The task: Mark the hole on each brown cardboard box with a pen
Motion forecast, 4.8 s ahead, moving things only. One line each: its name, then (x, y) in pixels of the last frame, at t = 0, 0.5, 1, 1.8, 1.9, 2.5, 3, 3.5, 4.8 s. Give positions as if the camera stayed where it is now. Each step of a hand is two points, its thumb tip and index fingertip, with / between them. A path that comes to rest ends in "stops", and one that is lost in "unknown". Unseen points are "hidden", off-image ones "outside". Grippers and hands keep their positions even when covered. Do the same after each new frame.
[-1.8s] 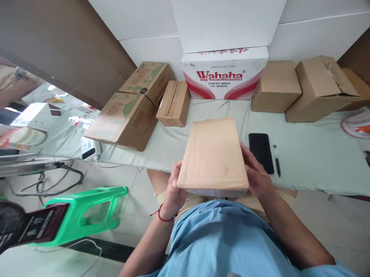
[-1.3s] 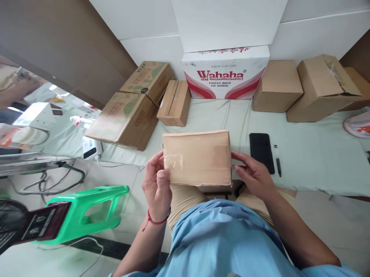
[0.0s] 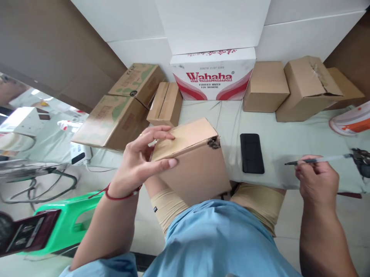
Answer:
brown cardboard box with a corner hole: (192, 160) (207, 175) (212, 178) (211, 178) (212, 178) (212, 178) (212, 179) (210, 173) (200, 153)
black and clear pen: (318, 160) (257, 154) (210, 138) (201, 137) (201, 136) (207, 138) (208, 141) (285, 150) (301, 157)
black smartphone: (251, 153) (251, 153) (251, 153) (251, 153) (251, 153) (251, 153) (251, 153) (251, 153) (227, 144)
left hand: (180, 161)/(174, 140) (195, 155)/(195, 145) (206, 155)/(209, 146) (206, 155)/(210, 146) (206, 155)/(210, 147) (207, 155)/(210, 147) (206, 155)/(210, 147) (208, 151)/(212, 144) (216, 189)/(222, 171)
right hand: (296, 160)/(298, 161) (245, 146)/(246, 143) (211, 134)/(212, 137) (210, 133)/(212, 136) (210, 133)/(211, 136) (218, 134)/(218, 136) (218, 137)/(218, 139) (284, 152)/(292, 159) (220, 157)/(240, 139)

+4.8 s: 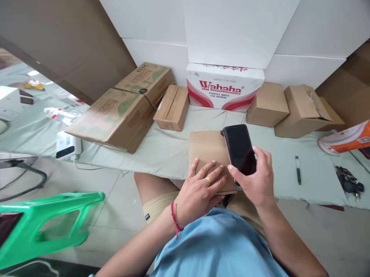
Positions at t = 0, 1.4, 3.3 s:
brown cardboard box with a corner hole: (209, 158) (211, 162) (144, 143)
black smartphone: (240, 152) (257, 155) (265, 158)
left hand: (223, 195)/(230, 177) (198, 181)/(194, 176) (195, 175)/(192, 168)
right hand: (231, 164)/(249, 148) (248, 167)/(262, 158) unknown

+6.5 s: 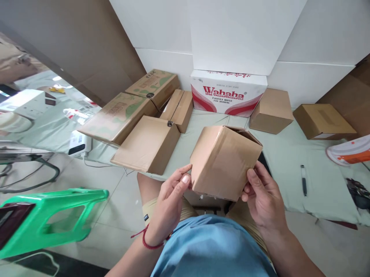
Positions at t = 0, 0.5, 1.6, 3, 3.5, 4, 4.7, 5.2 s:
black and clear pen: (304, 180) (304, 180) (304, 180) (304, 180) (297, 177) (292, 136) (223, 128) (225, 126)
taped brown cardboard box with loose flaps: (224, 162) (235, 143) (209, 168) (225, 164) (233, 164) (231, 164) (224, 166) (226, 165)
left hand: (187, 174)/(193, 166) (215, 160)/(214, 145) (187, 186)/(189, 173) (197, 181)/(189, 155) (215, 183)/(223, 172) (214, 184)/(221, 173) stops
right hand: (249, 168)/(244, 159) (255, 149)/(258, 154) (230, 207)/(216, 196) (266, 182)/(263, 173) (296, 181)/(300, 187) (244, 142)/(250, 149) (211, 137)/(215, 142) (211, 137)/(215, 143)

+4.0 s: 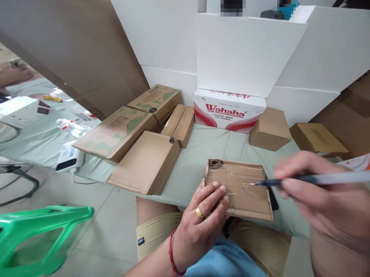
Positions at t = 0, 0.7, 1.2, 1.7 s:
black and clear pen: (312, 180) (234, 158) (236, 156) (247, 151)
right hand: (257, 174)/(262, 180) (219, 161)/(223, 167) (219, 162)/(222, 168) (229, 154)/(231, 161)

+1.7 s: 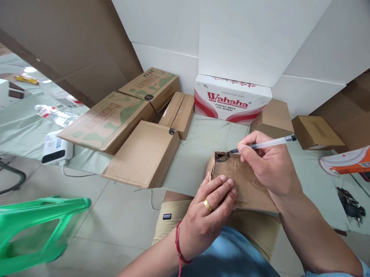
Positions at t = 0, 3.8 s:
taped brown cardboard box with loose flaps: (243, 183) (244, 173)
left hand: (228, 205)/(238, 195) (210, 203)/(197, 181)
right hand: (239, 147)/(240, 155) (296, 187)/(329, 174)

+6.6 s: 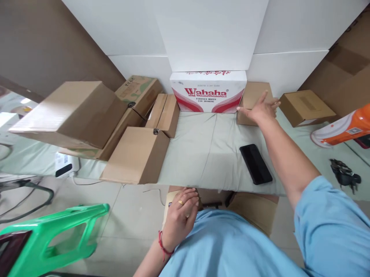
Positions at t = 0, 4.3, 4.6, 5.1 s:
small plain brown cardboard box: (254, 104) (227, 163) (223, 166) (237, 173)
left hand: (195, 201)/(201, 200) (194, 199)/(198, 172) (222, 219)/(235, 195) (223, 204)/(221, 160)

